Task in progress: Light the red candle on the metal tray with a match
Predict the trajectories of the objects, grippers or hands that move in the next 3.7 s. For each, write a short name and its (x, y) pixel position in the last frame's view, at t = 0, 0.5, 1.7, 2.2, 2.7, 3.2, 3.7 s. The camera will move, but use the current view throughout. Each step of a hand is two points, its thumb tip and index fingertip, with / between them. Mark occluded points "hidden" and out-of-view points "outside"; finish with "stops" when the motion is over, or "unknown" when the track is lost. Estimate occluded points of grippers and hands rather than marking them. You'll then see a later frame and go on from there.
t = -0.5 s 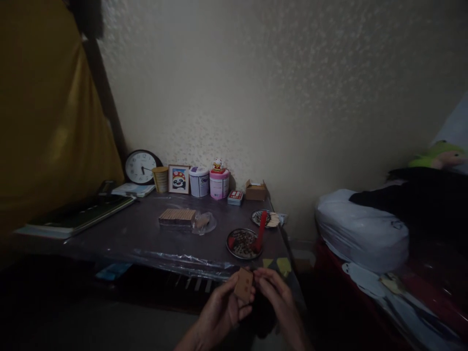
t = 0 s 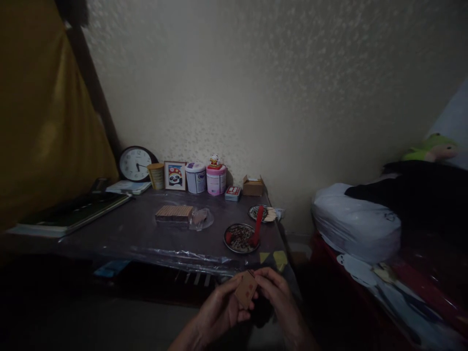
small brown matchbox: (246, 289) (243, 286) (241, 293) (240, 294) (237, 282) (233, 280) hidden
wooden matchstick: hidden hidden hidden (249, 287) (255, 272) (249, 276) hidden
left hand: (241, 277)/(254, 275) (239, 274)/(252, 273) (241, 281)/(249, 276) (240, 288)/(250, 277) (236, 282)/(244, 264) (234, 271)/(238, 262) unknown
right hand: (256, 276)/(254, 280) (258, 272)/(256, 275) (255, 285)/(254, 295) (257, 284)/(254, 294) (260, 275)/(253, 273) (248, 281)/(251, 284) (242, 288)/(242, 292)

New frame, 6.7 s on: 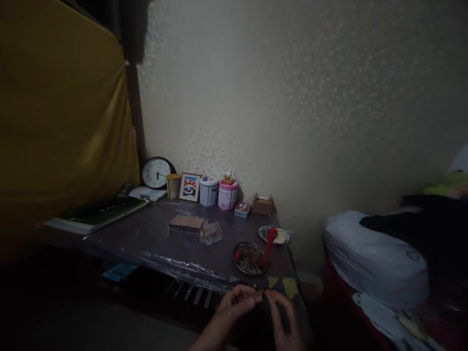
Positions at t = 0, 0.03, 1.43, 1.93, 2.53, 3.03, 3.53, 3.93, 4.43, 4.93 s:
small brown matchbox: (256, 298) (257, 298) (254, 289) (254, 293) (253, 300) (251, 300) (254, 296) (250, 297) (256, 296) (253, 302)
wooden matchstick: (265, 292) (265, 292) (279, 289) (283, 286) (262, 293) (260, 293) (264, 288) (291, 279) (298, 283) (294, 281)
left hand: (253, 302)/(254, 295) (253, 302)/(254, 295) (252, 290)/(252, 287) (253, 294)/(252, 292) (250, 306)/(251, 294) (247, 304)/(249, 294) (251, 301)/(253, 292) (245, 302)/(247, 295) (252, 300)/(254, 296) (250, 305)/(250, 300)
right hand: (272, 303)/(268, 294) (272, 303)/(268, 294) (285, 303)/(280, 296) (290, 294)/(286, 290) (270, 308)/(265, 302) (269, 308)/(262, 300) (275, 304)/(269, 300) (301, 285)/(296, 285) (305, 286)/(303, 286) (302, 289)/(303, 288)

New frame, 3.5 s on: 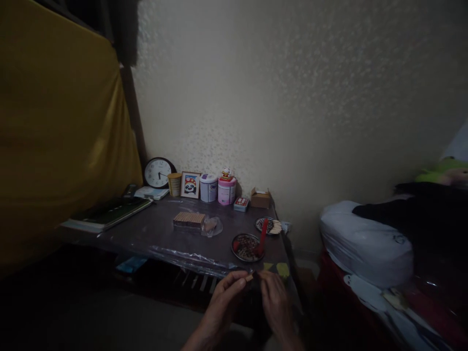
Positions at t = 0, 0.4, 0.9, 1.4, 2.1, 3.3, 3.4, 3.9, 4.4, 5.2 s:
wooden matchstick: (257, 273) (282, 265) (288, 269) (284, 267) (281, 256) (279, 222) stops
right hand: (266, 285)/(261, 282) (289, 269)/(286, 270) (294, 270)/(292, 271) (291, 273)/(293, 272) (286, 262)/(288, 262) (284, 225)/(285, 227) (283, 225)/(283, 227) (280, 225)/(280, 226) (279, 225)/(280, 225) (282, 225)/(285, 226)

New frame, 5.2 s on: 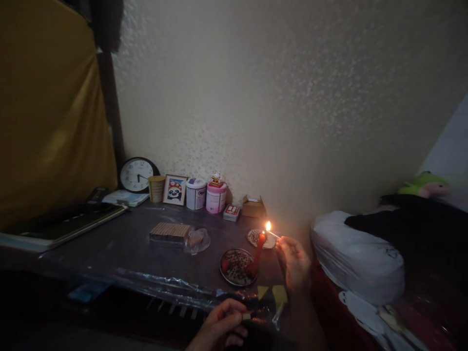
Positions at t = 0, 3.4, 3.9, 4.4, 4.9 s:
small brown matchbox: (246, 316) hidden (241, 322) (235, 318) (235, 317)
right hand: (280, 241)/(283, 241) (286, 234)/(285, 236) (249, 303)/(245, 308) (242, 321)/(240, 314) (241, 325)/(240, 314)

